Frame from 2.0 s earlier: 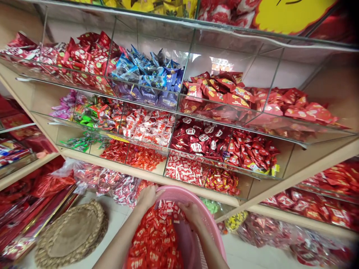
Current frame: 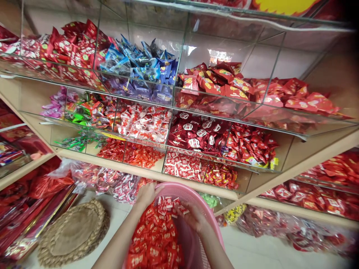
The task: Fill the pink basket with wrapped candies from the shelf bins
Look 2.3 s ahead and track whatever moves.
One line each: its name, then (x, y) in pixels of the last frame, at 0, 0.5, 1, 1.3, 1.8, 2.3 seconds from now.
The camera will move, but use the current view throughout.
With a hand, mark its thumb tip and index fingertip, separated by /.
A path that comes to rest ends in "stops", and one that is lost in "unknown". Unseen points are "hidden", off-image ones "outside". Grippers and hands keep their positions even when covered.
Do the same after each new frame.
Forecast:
pink plastic basket: (176, 229) (176, 227) (177, 224) (174, 220) stops
right hand: (183, 202)/(185, 203) (185, 201)/(185, 203) (184, 172)/(194, 162) (178, 174)/(193, 162) (181, 173)/(192, 163) (189, 168)/(191, 164)

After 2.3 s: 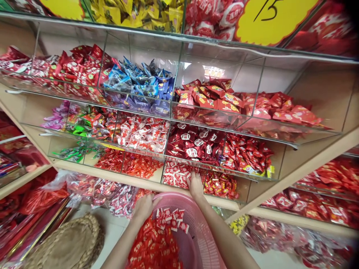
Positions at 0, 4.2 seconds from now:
handful of red-and-white wrapped candies: (191, 178) (176, 221)
right hand: (188, 177)/(190, 173) (171, 211)/(172, 210)

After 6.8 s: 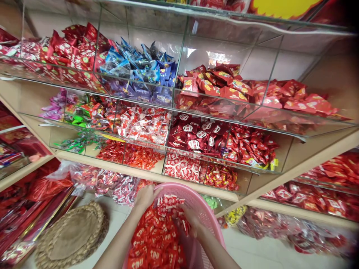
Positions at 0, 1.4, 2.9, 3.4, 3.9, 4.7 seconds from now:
handful of red-and-white wrapped candies: (183, 220) (185, 219) hidden (182, 214) (177, 209) (176, 207)

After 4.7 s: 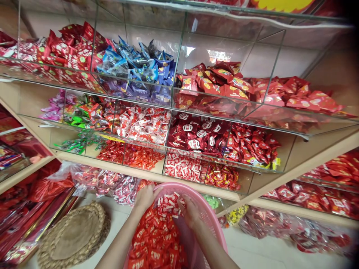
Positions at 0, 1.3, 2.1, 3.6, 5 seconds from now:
pink plastic basket: (177, 229) (177, 229) (178, 230) (176, 223) (178, 221)
right hand: (183, 196)/(185, 196) (180, 197)/(182, 196) (181, 206)/(182, 202) (179, 172)/(189, 162) (185, 172)/(190, 165)

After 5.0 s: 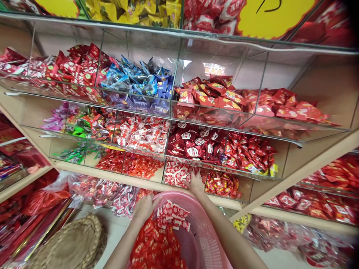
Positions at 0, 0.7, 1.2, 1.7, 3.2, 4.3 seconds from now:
handful of red-and-white wrapped candies: (191, 176) (192, 176) (193, 174) (193, 176) hidden (188, 219)
right hand: (185, 180)/(190, 172) (192, 171)/(193, 167) (194, 166)/(194, 163) (195, 165)/(194, 172) unknown

